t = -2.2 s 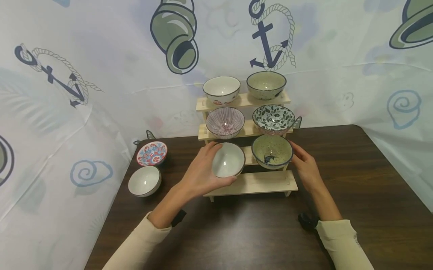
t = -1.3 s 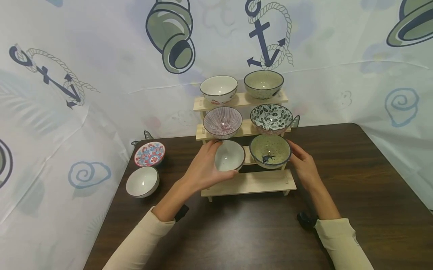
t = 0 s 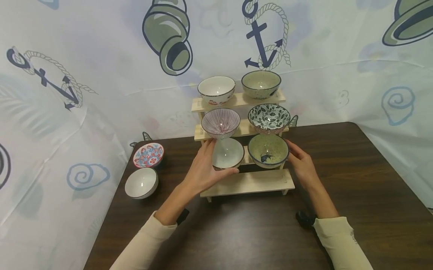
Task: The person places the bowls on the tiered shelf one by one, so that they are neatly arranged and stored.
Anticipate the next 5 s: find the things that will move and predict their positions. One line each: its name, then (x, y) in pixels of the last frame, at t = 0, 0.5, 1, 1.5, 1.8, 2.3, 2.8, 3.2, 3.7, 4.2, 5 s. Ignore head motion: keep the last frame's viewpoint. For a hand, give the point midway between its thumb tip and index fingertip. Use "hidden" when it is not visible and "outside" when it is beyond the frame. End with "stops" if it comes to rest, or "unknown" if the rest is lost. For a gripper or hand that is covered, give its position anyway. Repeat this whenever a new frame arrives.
left hand: (224, 152) (208, 153) (193, 155) (182, 161) (176, 165) (166, 169) (159, 172) (154, 173) (149, 175) (145, 176) (142, 178)

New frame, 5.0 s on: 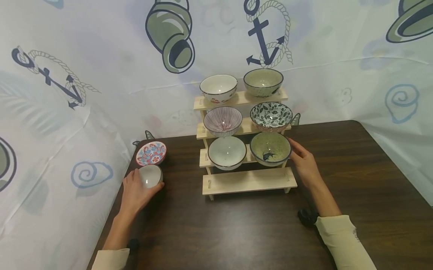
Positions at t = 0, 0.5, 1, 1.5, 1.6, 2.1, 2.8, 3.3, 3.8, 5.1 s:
white bowl with dark rim: (147, 178) (147, 176) (149, 176) (151, 173) (151, 172) (155, 170) (161, 171) (168, 174) (172, 178) (189, 193)
left hand: (145, 176) (145, 173) (147, 172) (150, 168) (150, 168) (153, 166) (161, 167) (169, 170) (173, 176) (191, 192)

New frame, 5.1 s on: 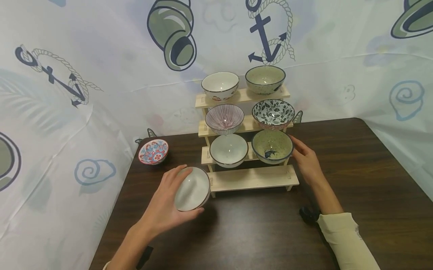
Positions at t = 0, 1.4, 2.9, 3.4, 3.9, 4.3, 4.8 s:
white bowl with dark rim: (190, 190) hidden (247, 195) (254, 192) (260, 190) (266, 187) (270, 187)

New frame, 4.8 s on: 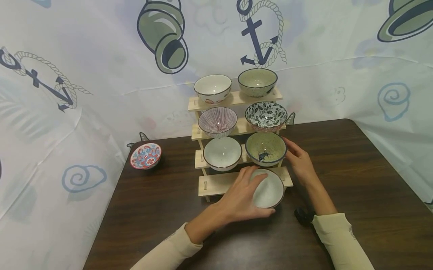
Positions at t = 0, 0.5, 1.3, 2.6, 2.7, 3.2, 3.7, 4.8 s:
white bowl with dark rim: (265, 189) (267, 186) (271, 181) stops
left hand: (265, 193) (267, 189) (271, 187) (263, 189) (262, 189) (257, 195) (248, 199) (220, 196)

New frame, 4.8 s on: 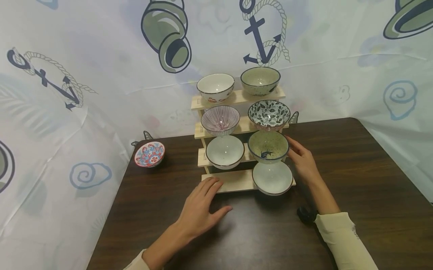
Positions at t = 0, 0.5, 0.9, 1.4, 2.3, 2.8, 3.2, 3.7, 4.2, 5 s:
left hand: (222, 194) (205, 183) (188, 174) (175, 168) (161, 160) (155, 156) (150, 154) stops

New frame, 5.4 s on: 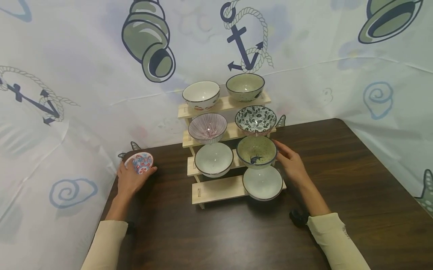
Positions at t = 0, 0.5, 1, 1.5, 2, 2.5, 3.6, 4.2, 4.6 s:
red and blue patterned bowl: (139, 164) (139, 163) (138, 162) (134, 165) (133, 166) (135, 168) (148, 179) (155, 184) (161, 189)
left hand: (137, 163) (138, 163) (136, 162) (131, 163) (131, 165) (132, 169) (145, 177) (153, 184) (158, 188)

